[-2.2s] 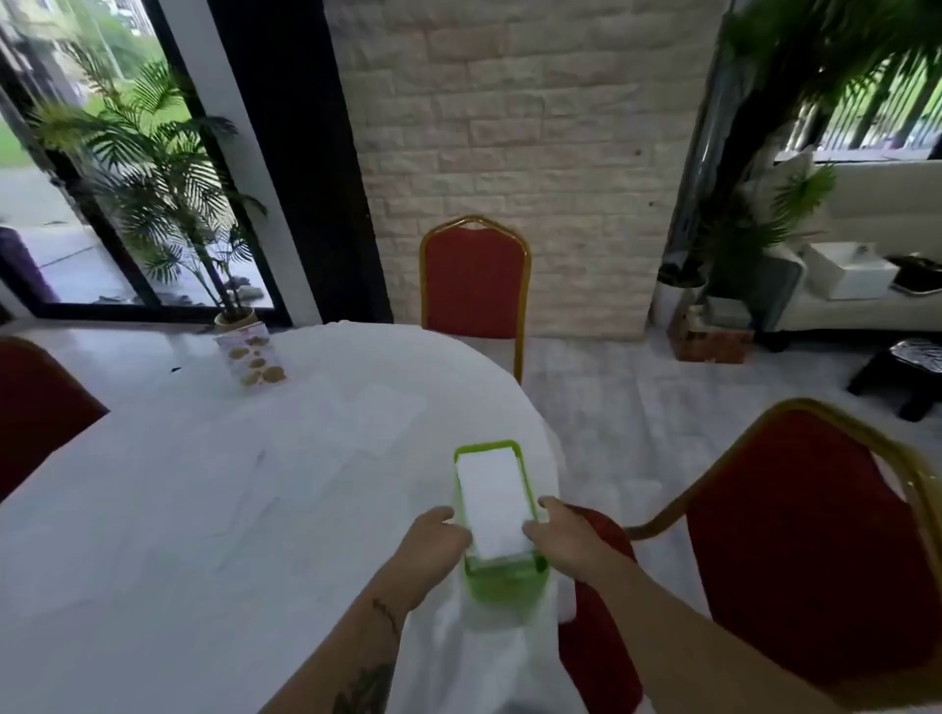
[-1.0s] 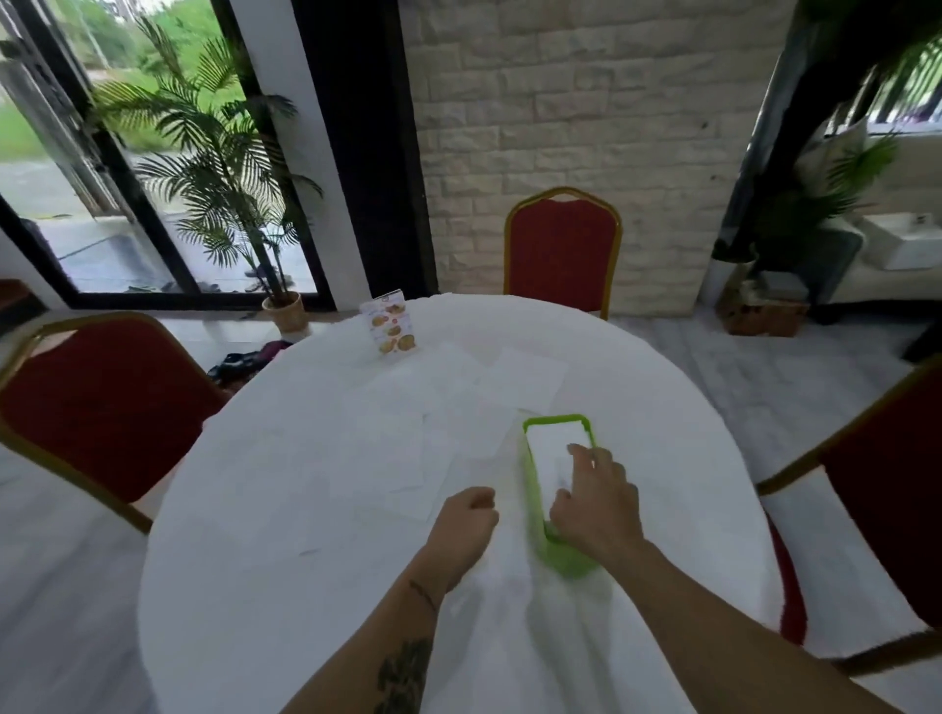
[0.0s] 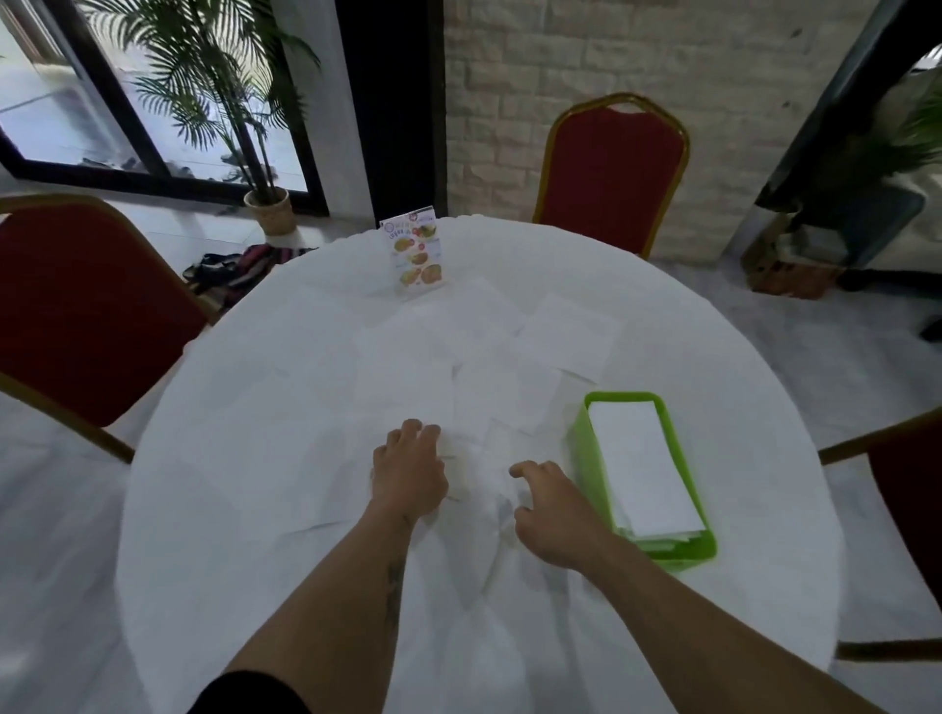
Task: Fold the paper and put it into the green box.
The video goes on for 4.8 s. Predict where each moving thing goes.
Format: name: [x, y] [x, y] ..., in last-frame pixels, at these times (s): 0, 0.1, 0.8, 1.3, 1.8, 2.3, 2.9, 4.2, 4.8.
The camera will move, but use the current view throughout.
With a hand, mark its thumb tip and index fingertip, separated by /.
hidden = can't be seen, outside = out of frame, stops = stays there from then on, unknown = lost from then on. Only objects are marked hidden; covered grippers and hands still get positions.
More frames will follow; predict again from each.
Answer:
white paper napkin: [424, 439] [426, 437] [442, 460] [470, 565] [467, 570] [491, 603] [645, 466] [648, 462] [644, 471]
left hand: [438, 458]/[435, 429] [435, 455]/[435, 433] [445, 496]/[460, 499] [409, 591]/[437, 583] [435, 633]/[436, 569] [442, 620]/[454, 562] [586, 518]/[587, 469] [552, 498]/[576, 493] [386, 548]/[362, 492]
right hand: [520, 509]/[511, 471] [527, 506]/[516, 468] [526, 495]/[518, 502] [514, 528]/[506, 527] [517, 609]/[507, 542] [507, 570]/[503, 579] [692, 483]/[686, 484] [643, 474]/[631, 433] [500, 538]/[490, 508]

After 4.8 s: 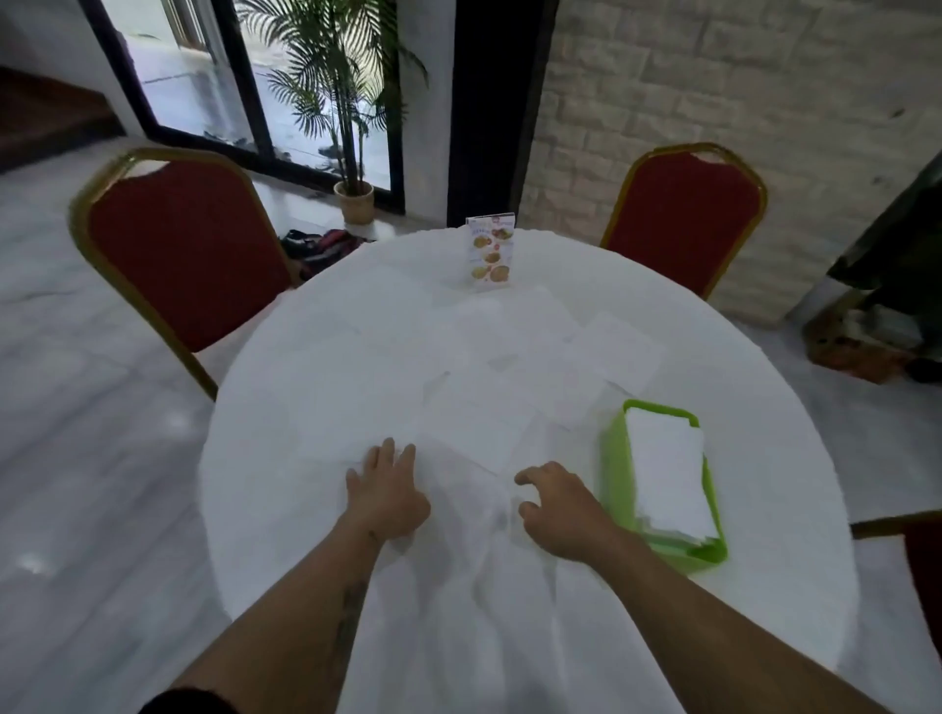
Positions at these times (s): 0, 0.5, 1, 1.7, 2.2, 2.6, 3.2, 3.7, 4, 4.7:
white paper napkin: [361, 423] [407, 468] [464, 531] [459, 552] [451, 553] [441, 525] [446, 545] [484, 558] [617, 444] [675, 465]
left hand: [421, 492]/[408, 442] [429, 557]/[439, 507] [432, 565]/[440, 530] [412, 588]/[439, 579] [395, 595]/[416, 560] [368, 574]/[384, 543] [407, 596]/[430, 545] [424, 564]/[445, 524] [535, 491]/[557, 457] [633, 519]/[637, 469]
right hand: [525, 501]/[519, 477] [518, 541]/[518, 506] [545, 565]/[541, 525] [514, 552]/[513, 514] [514, 549]/[516, 555] [499, 559]/[491, 554] [482, 565]/[493, 524] [505, 541]/[491, 541] [657, 474]/[649, 470] [729, 486]/[717, 488]

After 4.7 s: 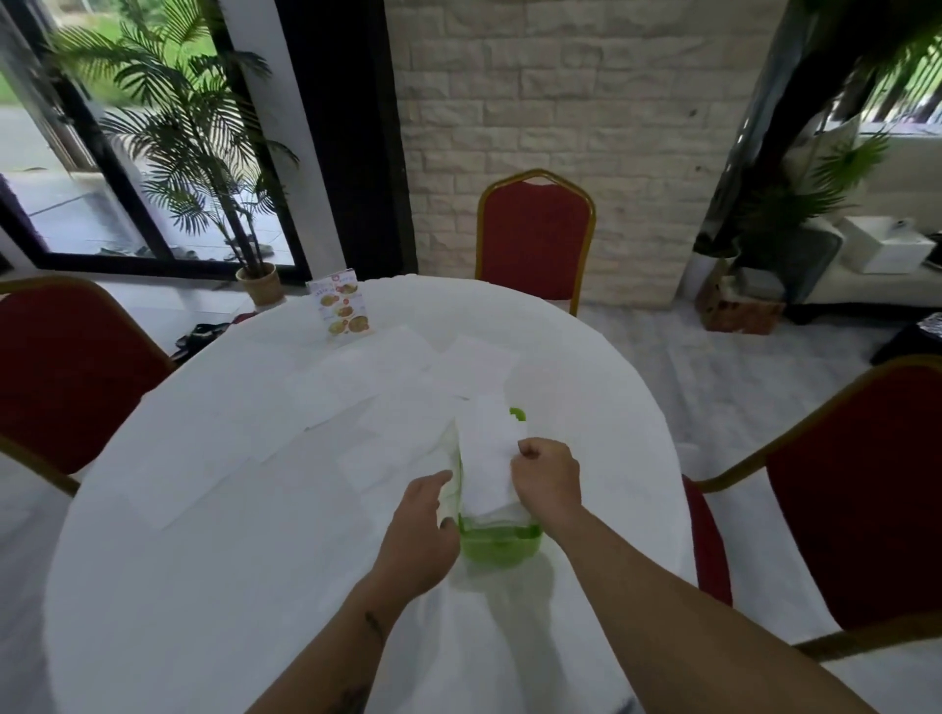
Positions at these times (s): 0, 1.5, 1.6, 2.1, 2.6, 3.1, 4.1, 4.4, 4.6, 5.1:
white paper napkin: [391, 471] [373, 544] [363, 567] [364, 576] [363, 540] [351, 561] [421, 466] [491, 465] stops
left hand: [448, 519]/[451, 472] [312, 630]/[347, 576] [283, 654]/[325, 598] [275, 642]/[302, 597] [270, 604]/[269, 569] [289, 613]/[308, 559] [357, 516]/[369, 477] [438, 517]/[442, 474] [463, 526]/[464, 486] [483, 520]/[469, 479]
right hand: [526, 466]/[511, 470] [394, 564]/[384, 543] [396, 579]/[389, 551] [400, 558]/[418, 530] [399, 539]/[391, 532] [372, 588]/[366, 565] [439, 463]/[432, 440] [523, 479]/[525, 451] [537, 482]/[534, 452] [527, 482]/[518, 463]

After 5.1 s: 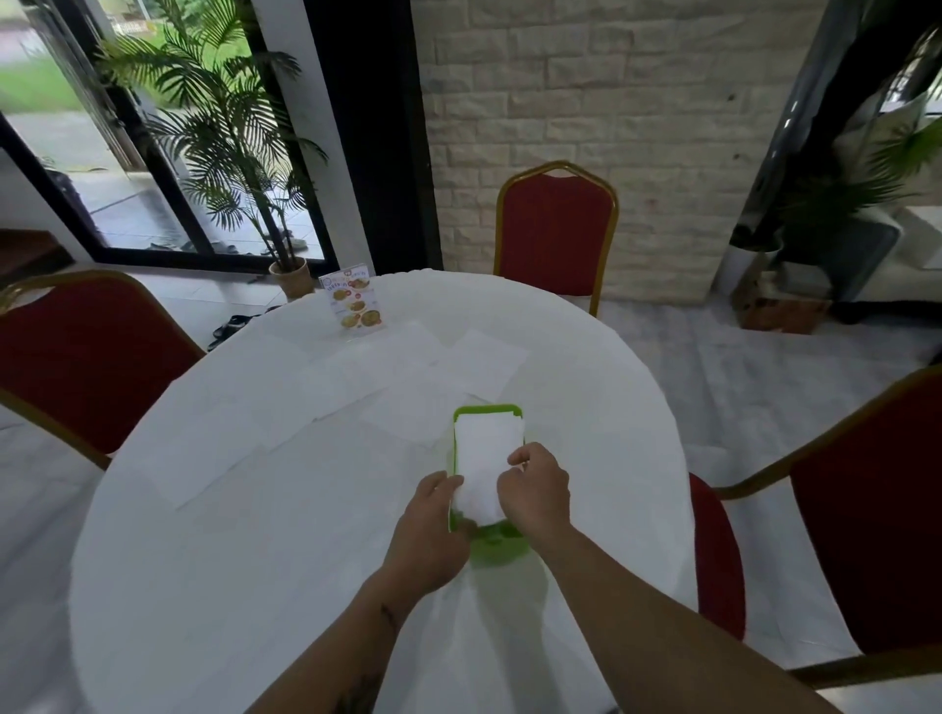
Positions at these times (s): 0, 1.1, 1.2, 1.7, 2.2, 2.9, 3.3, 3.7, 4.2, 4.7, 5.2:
white paper napkin: [487, 462] [491, 460] [491, 456] [508, 465] stops
white paper napkin: [199, 453] [199, 453] [199, 453] [199, 453] [188, 459] [268, 502] [343, 520] [303, 538] [320, 539] [321, 546] [329, 518]
left hand: [469, 518]/[460, 476] [467, 517]/[468, 488] [453, 514]/[456, 487] [267, 522]/[276, 499] [203, 501]/[196, 463] [253, 586]/[266, 538] [310, 603]/[333, 552] [256, 578]/[280, 538] [268, 596]/[301, 541] [259, 604]/[293, 552] [276, 560]/[292, 520]
right hand: [514, 482]/[508, 462] [498, 514]/[502, 501] [488, 486]/[493, 477] [345, 492]/[337, 475] [282, 505]/[282, 488] [347, 545]/[364, 505] [364, 539]/[387, 516] [306, 558]/[315, 525] [330, 539]/[349, 539] [324, 548]/[342, 537] [332, 509]/[320, 510]

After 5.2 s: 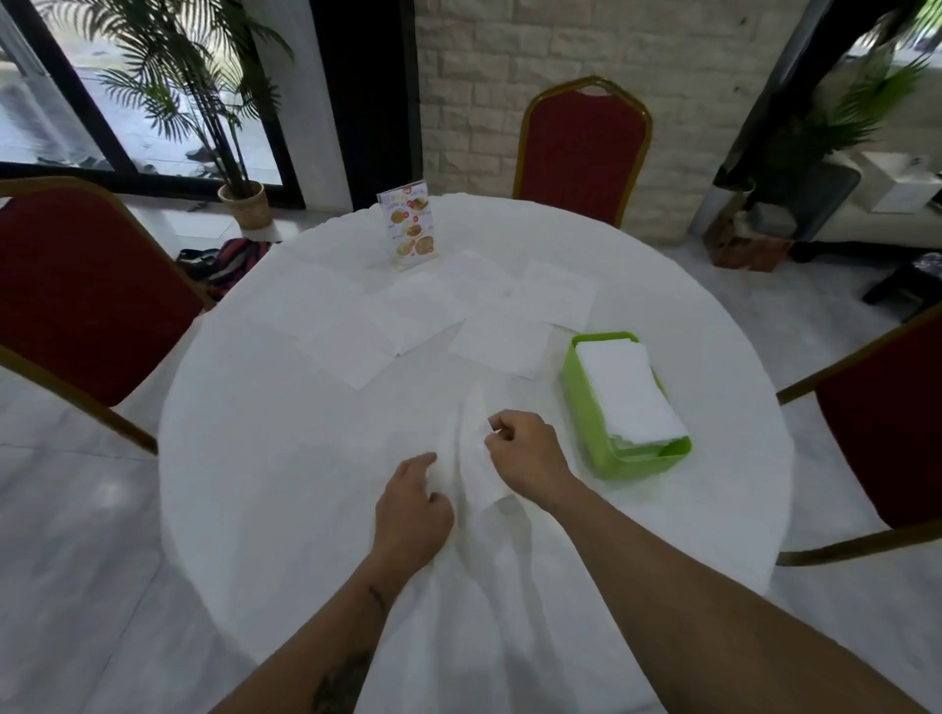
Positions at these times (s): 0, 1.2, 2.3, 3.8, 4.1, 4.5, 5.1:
white paper napkin: [483, 449] [630, 380] [633, 386] [633, 386] [633, 386] [633, 386] hidden
white paper napkin: [502, 342] [502, 342] [499, 363] [470, 471] [482, 488] [554, 392] [623, 389]
left hand: [436, 495]/[433, 455] [611, 422]/[607, 398] [461, 406]/[480, 369] [428, 499]/[457, 465] [434, 503]/[463, 475] [498, 411]/[517, 379] [614, 427]/[614, 397]
right hand: [497, 439]/[484, 441] [651, 406]/[640, 392] [526, 412]/[531, 366] [492, 459]/[497, 436] [497, 470]/[504, 470] [575, 360]/[574, 364] [669, 390]/[668, 375]

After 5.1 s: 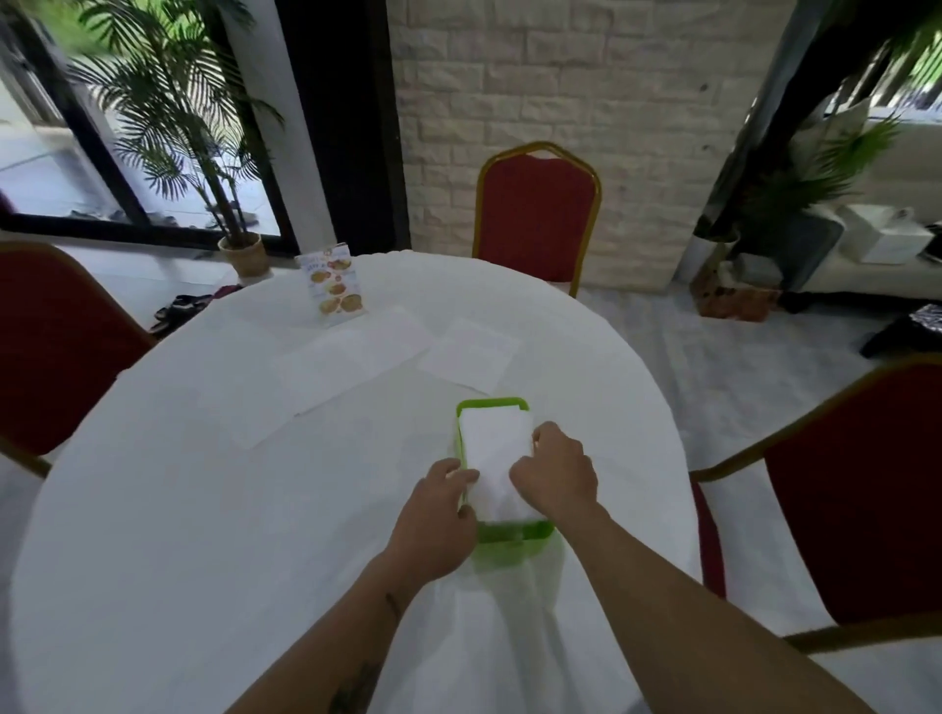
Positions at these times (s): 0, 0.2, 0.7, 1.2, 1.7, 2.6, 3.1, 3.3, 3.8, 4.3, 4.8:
white paper napkin: [247, 405] [247, 405] [247, 405] [238, 409] [265, 458] [319, 561] [312, 562] [311, 565] [304, 567] [301, 556] [439, 447]
left hand: [464, 507]/[475, 472] [468, 495]/[479, 473] [312, 457]/[334, 443] [247, 465]/[256, 429] [255, 544]/[273, 498] [258, 637]/[281, 584] [266, 615]/[297, 559] [255, 620]/[295, 563] [248, 615]/[292, 565] [251, 594]/[280, 542] [375, 485]/[392, 437]
right hand: [526, 467]/[533, 449] [492, 502]/[516, 468] [372, 440]/[374, 414] [309, 487]/[326, 461] [354, 516]/[368, 485] [345, 576]/[341, 541] [333, 586]/[356, 544] [322, 573]/[356, 542] [311, 568]/[349, 549] [321, 563]/[316, 563] [470, 454]/[466, 466]

